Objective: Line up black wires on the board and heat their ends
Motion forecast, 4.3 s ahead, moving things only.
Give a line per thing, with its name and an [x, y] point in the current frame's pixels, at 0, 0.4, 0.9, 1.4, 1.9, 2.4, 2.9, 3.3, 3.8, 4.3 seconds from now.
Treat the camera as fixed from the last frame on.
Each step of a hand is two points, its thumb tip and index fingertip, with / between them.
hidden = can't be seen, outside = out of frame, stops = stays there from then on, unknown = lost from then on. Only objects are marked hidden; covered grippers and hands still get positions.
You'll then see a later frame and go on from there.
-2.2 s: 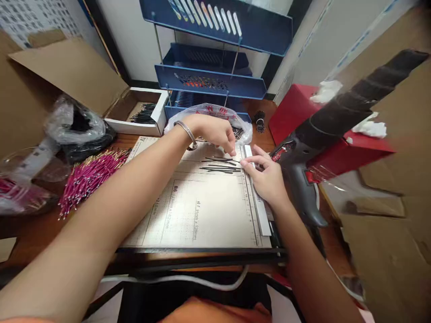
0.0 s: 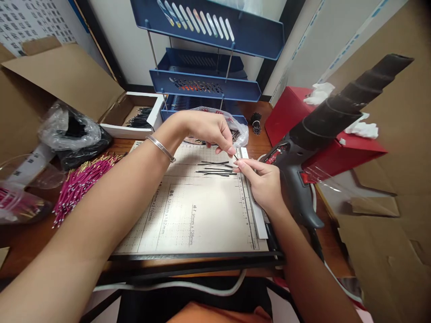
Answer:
thin black wire: [236, 157] [235, 156] [234, 153] [227, 156] [216, 162] [212, 163] [212, 163] hidden hidden hidden
thin black wire: hidden hidden hidden hidden hidden [221, 168] [222, 168] [231, 162] [231, 157] [233, 158]
left hand: [234, 156]/[227, 158] [234, 153]/[226, 156] [229, 149]/[222, 154] [230, 145]/[224, 150] [222, 160]/[218, 159] [222, 169]/[219, 166] [221, 167]/[218, 166] [226, 166]/[222, 164] [237, 161]/[228, 166] [237, 164]/[232, 166]
right hand: [237, 162]/[232, 168] [238, 163]/[234, 168] [240, 162]/[235, 163] [235, 165]/[231, 167] [230, 170]/[229, 165] [236, 167]/[235, 168] [235, 168]/[235, 169] [239, 162]/[237, 164] [242, 159]/[240, 161] [243, 159]/[241, 162]

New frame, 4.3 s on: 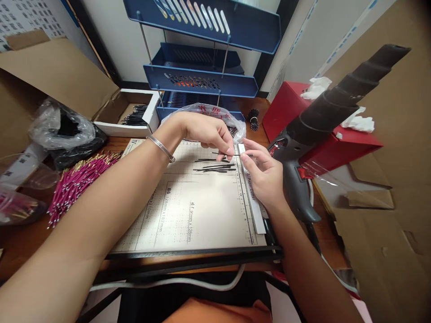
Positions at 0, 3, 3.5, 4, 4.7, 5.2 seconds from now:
thin black wire: [231, 154] [214, 152] [214, 154] [214, 154] hidden hidden
left hand: [234, 160]/[230, 162] [222, 154]/[222, 155] [225, 155]/[223, 154] [223, 160]/[223, 157] [223, 160]/[220, 159] [222, 160]/[220, 160]

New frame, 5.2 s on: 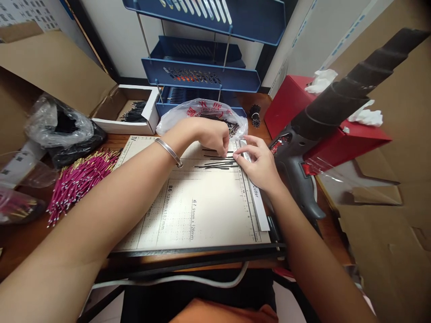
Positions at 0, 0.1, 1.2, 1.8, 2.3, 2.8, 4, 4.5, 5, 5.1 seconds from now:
thin black wire: [219, 151] [219, 151] [219, 151] [224, 152] [229, 153] [232, 150] [231, 147] [230, 150] [227, 155] [228, 156]
left hand: [224, 157]/[222, 157] [224, 157]/[222, 156] [226, 157]/[227, 156] [225, 155]/[227, 152] [234, 153]/[232, 153] [232, 152]/[231, 155] [229, 148]/[226, 152] [230, 149]/[222, 155] [222, 158]/[218, 158] [221, 158]/[219, 158]

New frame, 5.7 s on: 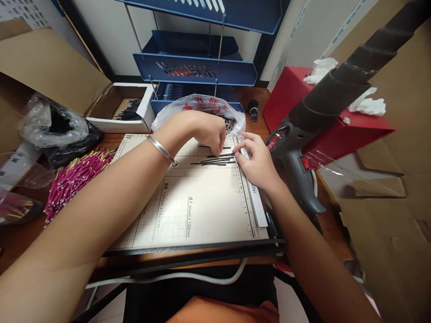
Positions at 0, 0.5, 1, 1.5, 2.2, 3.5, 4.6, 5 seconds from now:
thin black wire: [212, 146] [212, 146] [212, 146] [218, 146] [223, 144] [227, 143] [220, 149] [219, 149]
left hand: [218, 154]/[218, 154] [219, 152]/[217, 152] [221, 149]/[220, 148] [223, 146]/[221, 147] [232, 143]/[229, 144] [222, 145]/[221, 149] [219, 147]/[217, 147] [222, 148]/[221, 149]
right hand: [237, 154]/[233, 153] [238, 154]/[234, 153] [241, 153]/[235, 149] [239, 144]/[239, 137] [234, 144]/[232, 146] [234, 144]/[233, 146] [236, 146]/[234, 143] [233, 152]/[232, 151]

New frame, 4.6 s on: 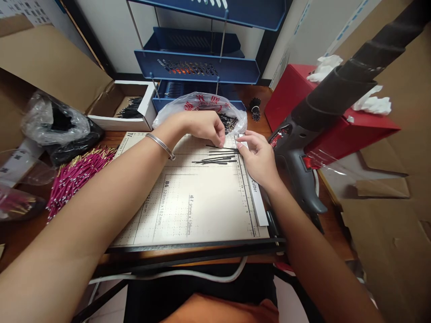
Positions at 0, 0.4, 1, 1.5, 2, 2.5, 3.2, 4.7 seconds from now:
thin black wire: hidden [210, 162] [217, 160] [219, 169] stops
left hand: [220, 145]/[219, 146] [223, 146]/[222, 148] [230, 131]/[226, 137] [227, 138]/[224, 145] [228, 147]/[227, 147] [228, 146]/[227, 148] [233, 142]/[230, 146] [225, 126]/[222, 140]
right hand: [238, 145]/[235, 141] [235, 151]/[233, 150] [234, 157]/[231, 158] [235, 162]/[233, 165] [239, 149]/[237, 151] [234, 148]/[228, 146] [235, 146]/[230, 147] [232, 158]/[230, 159]

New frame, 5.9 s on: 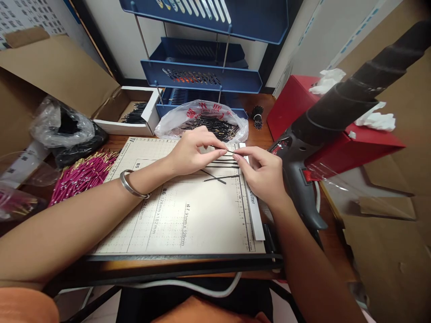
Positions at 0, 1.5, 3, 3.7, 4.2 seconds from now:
left hand: [229, 152]/[228, 154] [229, 165]/[225, 165] [203, 110]/[213, 140] [212, 118]/[215, 148] [215, 116]/[216, 150]
right hand: [236, 156]/[232, 155] [230, 164]/[228, 167] [235, 165]/[233, 169] [234, 170]/[232, 173] [224, 180]/[228, 183]

